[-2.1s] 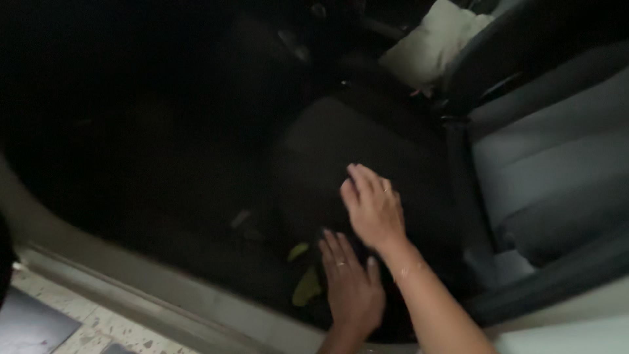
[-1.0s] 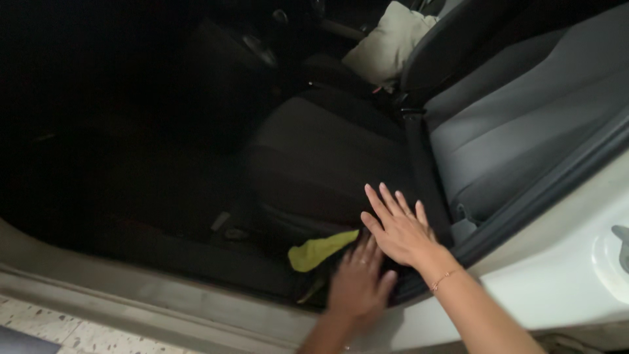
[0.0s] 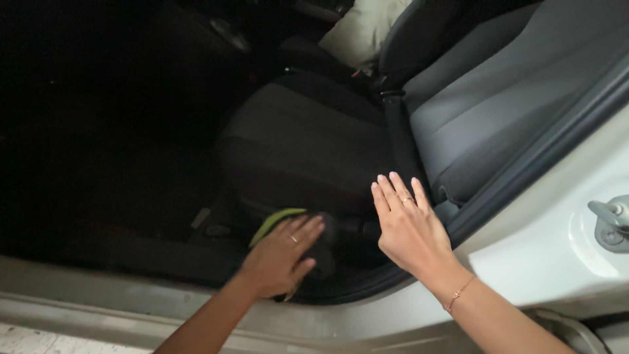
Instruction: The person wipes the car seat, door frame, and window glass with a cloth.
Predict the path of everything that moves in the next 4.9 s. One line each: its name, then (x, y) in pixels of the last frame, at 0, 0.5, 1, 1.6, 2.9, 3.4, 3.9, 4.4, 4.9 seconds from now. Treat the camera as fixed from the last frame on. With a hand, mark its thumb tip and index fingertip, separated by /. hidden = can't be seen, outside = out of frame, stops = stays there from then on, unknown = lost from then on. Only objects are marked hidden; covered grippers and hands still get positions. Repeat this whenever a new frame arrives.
green and gray microfiber cloth: (290, 231) (327, 221) (356, 219) (325, 216) (311, 210) (342, 207) (272, 218) (249, 211) (263, 214)
left hand: (316, 261)/(320, 223) (356, 251)/(371, 219) (390, 240)/(422, 219) (340, 237)/(372, 224) (317, 223)/(354, 221) (349, 228)/(389, 219) (263, 213)/(247, 202) (260, 201)/(244, 201) (278, 206)/(260, 215)
right hand: (393, 220)/(379, 184) (448, 200)/(444, 165) (439, 203)/(433, 176) (441, 205)/(438, 180) (431, 198)/(419, 166) (421, 194)/(418, 166) (420, 191)/(412, 166) (315, 169)/(319, 143) (317, 167)/(325, 137)

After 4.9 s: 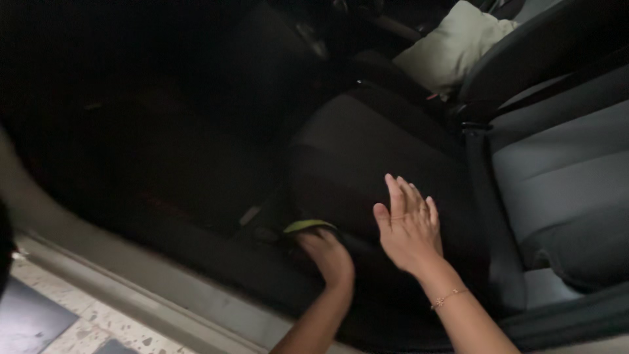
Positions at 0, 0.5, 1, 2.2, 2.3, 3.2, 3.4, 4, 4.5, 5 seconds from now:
green and gray microfiber cloth: (307, 233) (308, 239) (319, 258) (295, 241) (292, 239) (285, 209) (287, 225) (281, 216) (336, 245) (364, 227)
left hand: (324, 229)/(302, 232) (294, 207)/(278, 199) (293, 201)/(277, 188) (332, 217)/(301, 211) (327, 213)/(296, 210) (271, 201)/(279, 195) (298, 207)/(284, 212) (278, 208)/(276, 212) (364, 252)/(328, 247) (356, 210)/(346, 193)
right hand: (378, 203)/(393, 174) (375, 201)/(389, 173) (374, 197)/(386, 169) (366, 198)/(380, 171) (366, 198)/(381, 170) (363, 193)/(378, 166) (366, 195)/(382, 168) (365, 190)/(381, 163) (373, 190)/(388, 164) (389, 199)/(387, 184)

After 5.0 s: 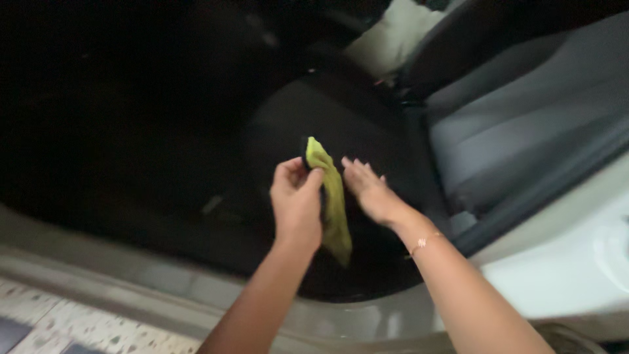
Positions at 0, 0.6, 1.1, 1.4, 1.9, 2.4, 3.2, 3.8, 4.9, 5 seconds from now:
green and gray microfiber cloth: (327, 195) outside (608, 217) (622, 203) (567, 218) (615, 241) (615, 236) outside outside outside
left hand: (317, 180)/(307, 167) outside (581, 280)/outside outside (562, 270)/(618, 233) outside (627, 210)/outside outside outside outside
right hand: (348, 167)/(346, 155) outside outside outside outside outside outside outside outside outside

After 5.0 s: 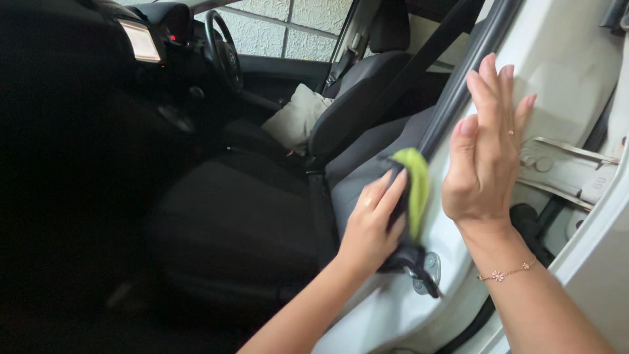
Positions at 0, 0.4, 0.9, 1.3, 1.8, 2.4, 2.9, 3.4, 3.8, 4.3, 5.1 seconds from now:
green and gray microfiber cloth: (407, 211) (361, 267) (429, 192) (366, 269) (452, 113) (388, 238) (315, 254) (404, 180) (320, 296) (383, 229) (389, 255)
left hand: (400, 217)/(400, 177) (351, 288)/(358, 244) (424, 181)/(447, 129) (347, 313)/(366, 280) (437, 133)/(441, 82) (368, 279)/(389, 253) (299, 266)/(310, 242) (397, 233)/(419, 216) (314, 341)/(325, 329) (381, 275)/(402, 259) (398, 285)/(420, 277)
right hand: (469, 121)/(471, 74) (480, 121)/(481, 76) (484, 116)/(483, 77) (480, 120)/(477, 76) (482, 115)/(490, 76) (478, 126)/(485, 83) (474, 116)/(481, 77) (469, 121)/(481, 78) (462, 122)/(470, 78) (460, 121)/(469, 83) (459, 132)/(470, 92)

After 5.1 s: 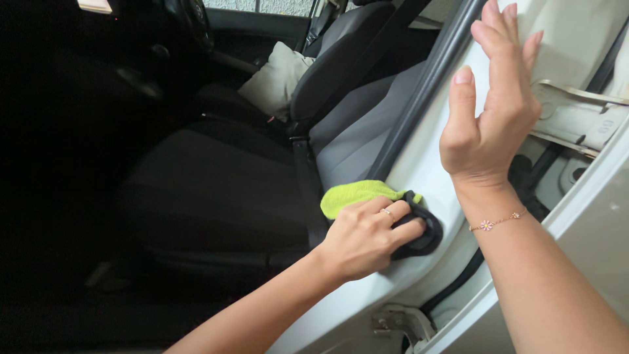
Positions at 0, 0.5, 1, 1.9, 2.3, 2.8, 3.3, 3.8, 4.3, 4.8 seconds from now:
green and gray microfiber cloth: (381, 211) (366, 249) (428, 128) (365, 216) (282, 281) (431, 95) (355, 234) (290, 263) (389, 183) (316, 290)
left hand: (392, 239)/(414, 229) (365, 218)/(366, 199) (447, 119)/(423, 55) (353, 238)/(348, 215) (273, 270)/(282, 251) (419, 139)/(437, 93) (340, 266)/(361, 239) (273, 255)/(289, 227) (383, 229)/(414, 195) (297, 334)/(327, 311)
right hand: (465, 72)/(477, 23) (468, 76)/(474, 37) (473, 80)/(513, 13) (466, 78)/(488, 27) (475, 78)/(493, 29) (480, 79)/(499, 28) (476, 90)/(492, 41) (473, 87)/(484, 45) (468, 94)/(474, 57) (460, 106)/(457, 61)

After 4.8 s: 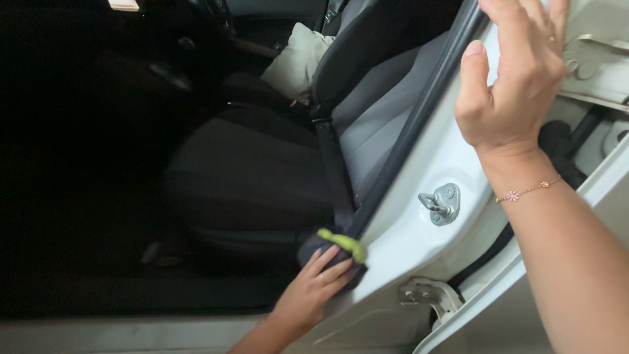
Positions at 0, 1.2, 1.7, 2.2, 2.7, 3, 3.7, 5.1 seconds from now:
green and gray microfiber cloth: (336, 256) (378, 189) (306, 283) (471, 46) (404, 139) (412, 112) (385, 178) (454, 76)
left hand: (319, 295)/(347, 275) (379, 235)/(419, 201) (292, 304)/(318, 287) (456, 21)/outside (398, 148)/(395, 106) (402, 108)/(384, 91) (370, 180)/(375, 154) (455, 84)/(462, 45)
right hand: (486, 64)/(484, 13) (501, 63)/(502, 19) (502, 52)/(502, 9) (532, 78)/(542, 20) outside outside outside outside

